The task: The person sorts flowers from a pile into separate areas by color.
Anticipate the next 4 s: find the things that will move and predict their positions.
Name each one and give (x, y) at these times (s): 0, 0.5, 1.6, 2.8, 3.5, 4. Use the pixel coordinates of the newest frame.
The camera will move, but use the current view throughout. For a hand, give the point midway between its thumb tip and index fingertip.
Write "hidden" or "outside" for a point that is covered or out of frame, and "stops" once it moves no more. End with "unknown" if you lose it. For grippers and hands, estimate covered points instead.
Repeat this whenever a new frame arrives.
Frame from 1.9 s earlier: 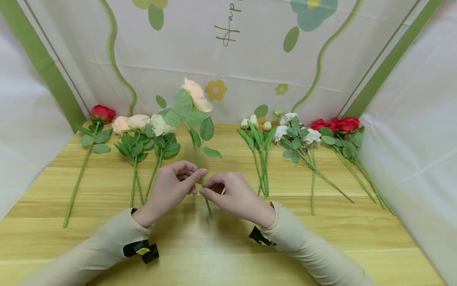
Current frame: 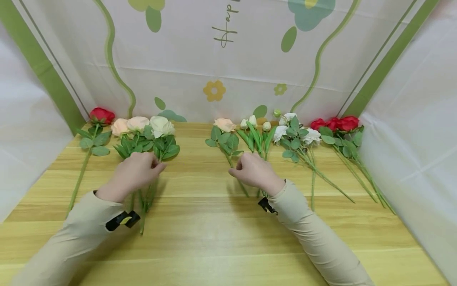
short-stemmed cream rose: (160, 149) (160, 149) (151, 139) (208, 138) (204, 142) (203, 146)
left hand: (158, 171) (152, 183) (140, 172) (206, 189) (180, 190) (168, 184)
right hand: (236, 176) (236, 178) (230, 172) (203, 172) (213, 160) (212, 155)

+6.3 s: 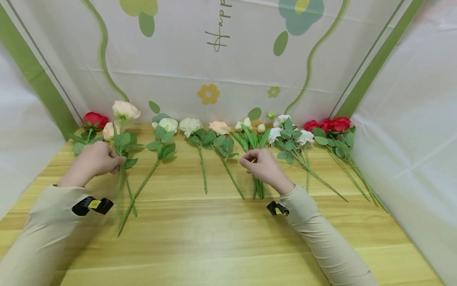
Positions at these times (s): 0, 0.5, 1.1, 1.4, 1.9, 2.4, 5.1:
pale pink rose: (121, 155) (158, 143) (178, 151) (179, 150) (187, 143) (223, 140) (227, 155)
peach rose: (114, 145) (114, 145) (114, 145) (114, 145) (114, 145) (114, 145) (122, 153)
left hand: (120, 166) (162, 154) (183, 163) (185, 164) (183, 164) (167, 161) (116, 169)
right hand: (239, 163) (227, 170) (190, 208) (189, 211) (199, 200) (230, 175) (240, 187)

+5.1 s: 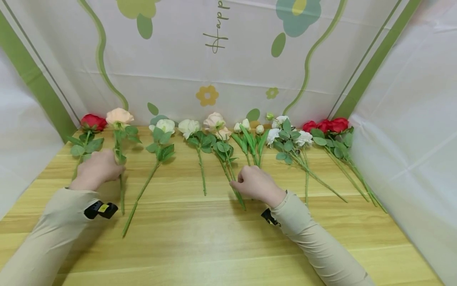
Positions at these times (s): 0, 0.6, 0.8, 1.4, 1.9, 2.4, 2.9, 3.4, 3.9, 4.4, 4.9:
peach rose: (120, 155) (139, 130) (156, 133) (184, 155) (214, 139) (230, 151) (232, 155) stops
long-stemmed cream rose: (157, 164) (157, 164) (157, 164) (157, 164) (157, 164) (157, 164) (157, 164) (157, 164) (155, 166) (144, 159) (158, 147)
left hand: (114, 171) (141, 157) (162, 159) (192, 179) (192, 179) (185, 177) (169, 181) (144, 180) (137, 187) (138, 179) (163, 162)
right hand: (238, 188) (226, 182) (216, 182) (194, 207) (218, 183) (233, 179) (239, 183) (238, 182) (235, 179) (235, 177) (222, 174)

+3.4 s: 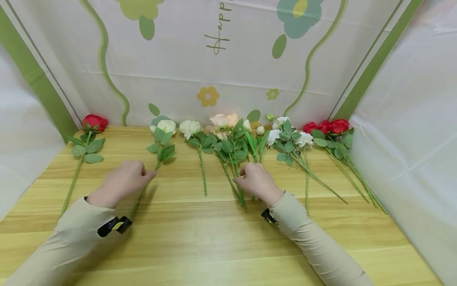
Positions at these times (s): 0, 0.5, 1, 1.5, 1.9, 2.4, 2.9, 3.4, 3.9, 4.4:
long-stemmed cream rose: (158, 164) (158, 165) (147, 159) (161, 146) (184, 154) (186, 154) (204, 161) (195, 160) (193, 164) (193, 164)
left hand: (146, 180) (139, 187) (139, 179) (165, 162) (188, 173) (189, 172) (174, 160) (175, 164) (177, 169) (177, 171)
right hand: (239, 182) (236, 179) (236, 178) (223, 175) (196, 198) (196, 197) (209, 186) (199, 190) (200, 194) (205, 193)

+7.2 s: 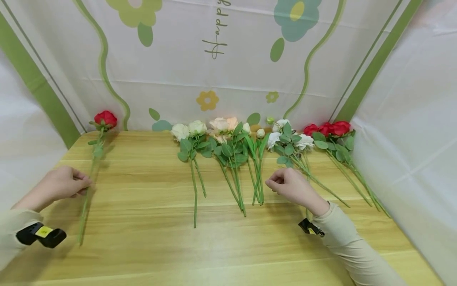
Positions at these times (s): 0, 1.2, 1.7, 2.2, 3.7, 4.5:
red rose: (94, 169) (191, 151) (225, 155) (237, 158) (343, 148) hidden
left hand: (89, 183) (190, 178) (226, 184) (228, 188) (138, 171) unknown
right hand: (268, 185) (254, 175) (227, 173) (235, 175) (351, 162) unknown

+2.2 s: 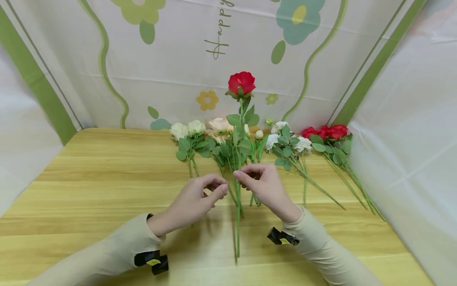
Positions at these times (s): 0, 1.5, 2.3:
red rose: (239, 159) (342, 152) hidden
left hand: (227, 188) (137, 170) unknown
right hand: (234, 176) (348, 165) unknown

